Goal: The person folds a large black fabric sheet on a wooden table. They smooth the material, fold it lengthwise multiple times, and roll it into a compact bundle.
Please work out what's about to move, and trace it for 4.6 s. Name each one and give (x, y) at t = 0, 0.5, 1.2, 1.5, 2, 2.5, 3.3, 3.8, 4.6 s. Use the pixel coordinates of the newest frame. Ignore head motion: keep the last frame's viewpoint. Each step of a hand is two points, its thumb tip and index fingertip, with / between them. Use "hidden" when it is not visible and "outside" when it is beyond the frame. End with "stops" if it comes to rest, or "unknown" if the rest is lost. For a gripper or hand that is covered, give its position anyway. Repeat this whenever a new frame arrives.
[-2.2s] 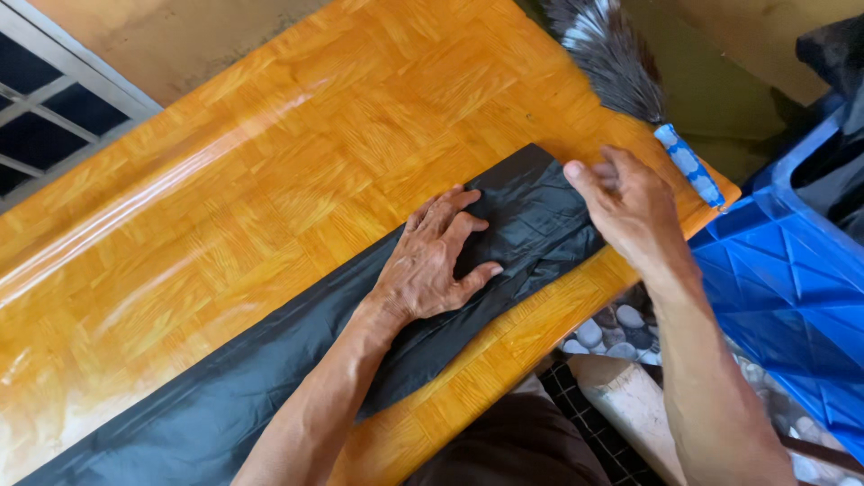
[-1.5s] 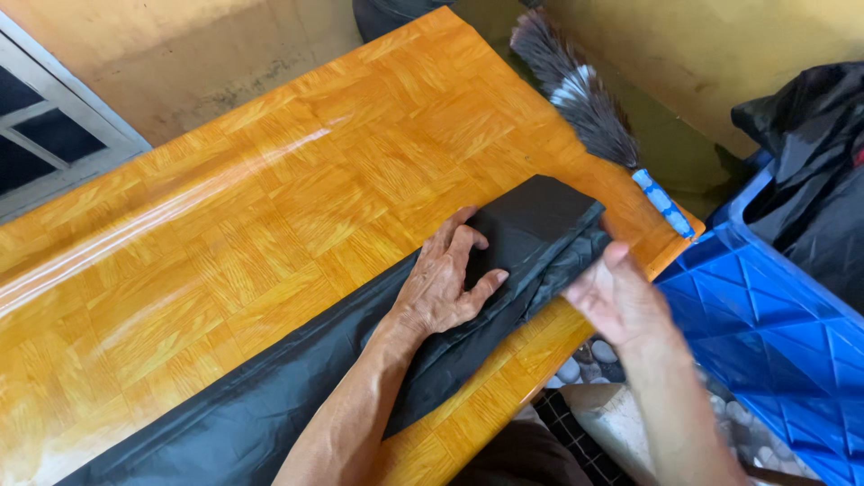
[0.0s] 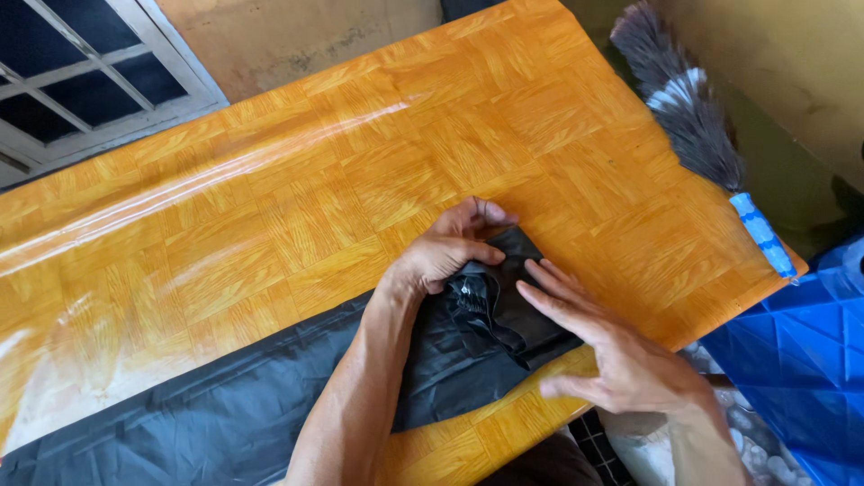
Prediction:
black fabric sheet: (263, 398) (236, 413) (242, 424) (236, 429) (236, 433) (227, 435) (227, 431) (224, 433) (244, 429)
left hand: (499, 259)/(500, 220) (494, 251)/(501, 214) (487, 285)/(466, 246) (475, 282)/(464, 244) (472, 290)/(452, 240) (472, 285)/(465, 233) (454, 260)/(463, 238) (472, 354)/(422, 272) (470, 369)/(468, 314)
right hand: (569, 363)/(517, 283) (468, 305)/(492, 234) (467, 315)/(502, 236) (471, 323)/(508, 259) (466, 342)/(507, 260) (461, 390)/(501, 283) (541, 332)/(518, 277) (524, 342)/(503, 266) (486, 304)/(483, 251)

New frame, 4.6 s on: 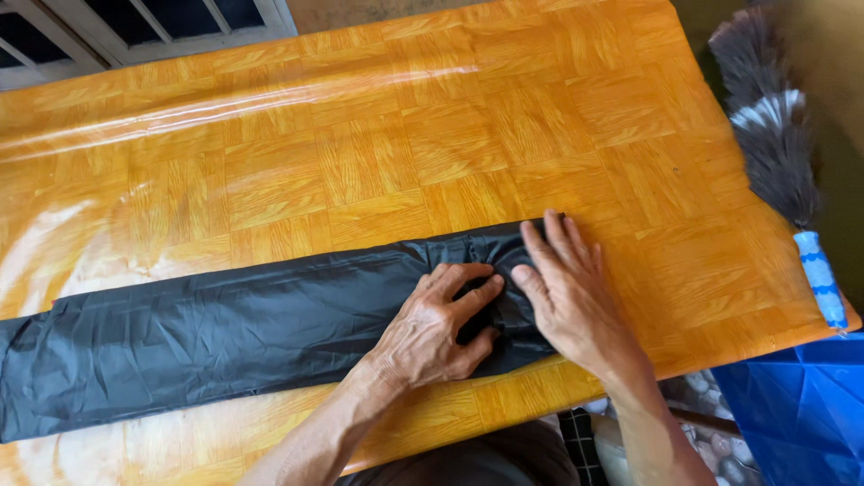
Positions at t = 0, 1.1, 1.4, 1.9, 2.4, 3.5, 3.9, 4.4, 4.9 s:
black fabric sheet: (270, 327) (277, 325) (276, 328) (279, 325) (295, 320) (297, 320) (280, 322) (264, 328) (271, 327)
left hand: (489, 330)/(500, 277) (490, 311)/(492, 280) (486, 310)/(492, 278) (488, 308)/(492, 276) (506, 309)/(491, 276) (495, 308)/(485, 279) (498, 310)/(488, 279) (491, 305)/(488, 270) (447, 339)/(434, 264)
right hand: (519, 274)/(527, 224) (499, 272)/(536, 220) (494, 292)/(523, 234) (509, 280)/(535, 231) (592, 347)/(615, 281) (602, 346)/(596, 281) (569, 325)/(587, 259) (491, 268)/(498, 216) (478, 275)/(482, 217)

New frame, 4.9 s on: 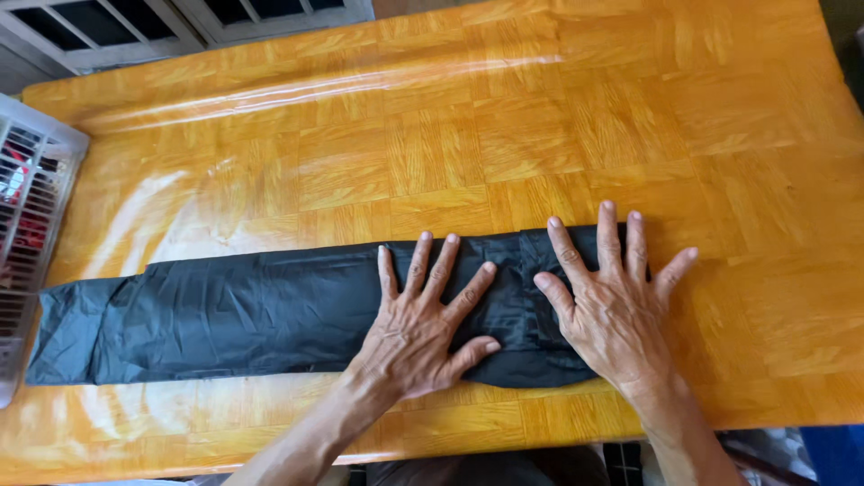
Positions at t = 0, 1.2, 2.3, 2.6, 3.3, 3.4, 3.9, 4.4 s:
black fabric sheet: (331, 311) (431, 287) (423, 278) (422, 278) (394, 283) (394, 284) (381, 286) (374, 285)
left hand: (499, 348)/(494, 269) (577, 328)/(553, 247) (597, 277)/(597, 252) (606, 286)/(610, 270) (589, 288)/(630, 256) (578, 282)/(623, 260) (601, 294)/(610, 263) (587, 281)/(608, 260)
right hand: (539, 286)/(550, 226) (573, 294)/(601, 224) (578, 292)/(608, 223) (578, 300)/(653, 216) (568, 297)/(640, 209) (568, 304)/(652, 207) (790, 286)/(803, 265) (633, 296)/(735, 276)

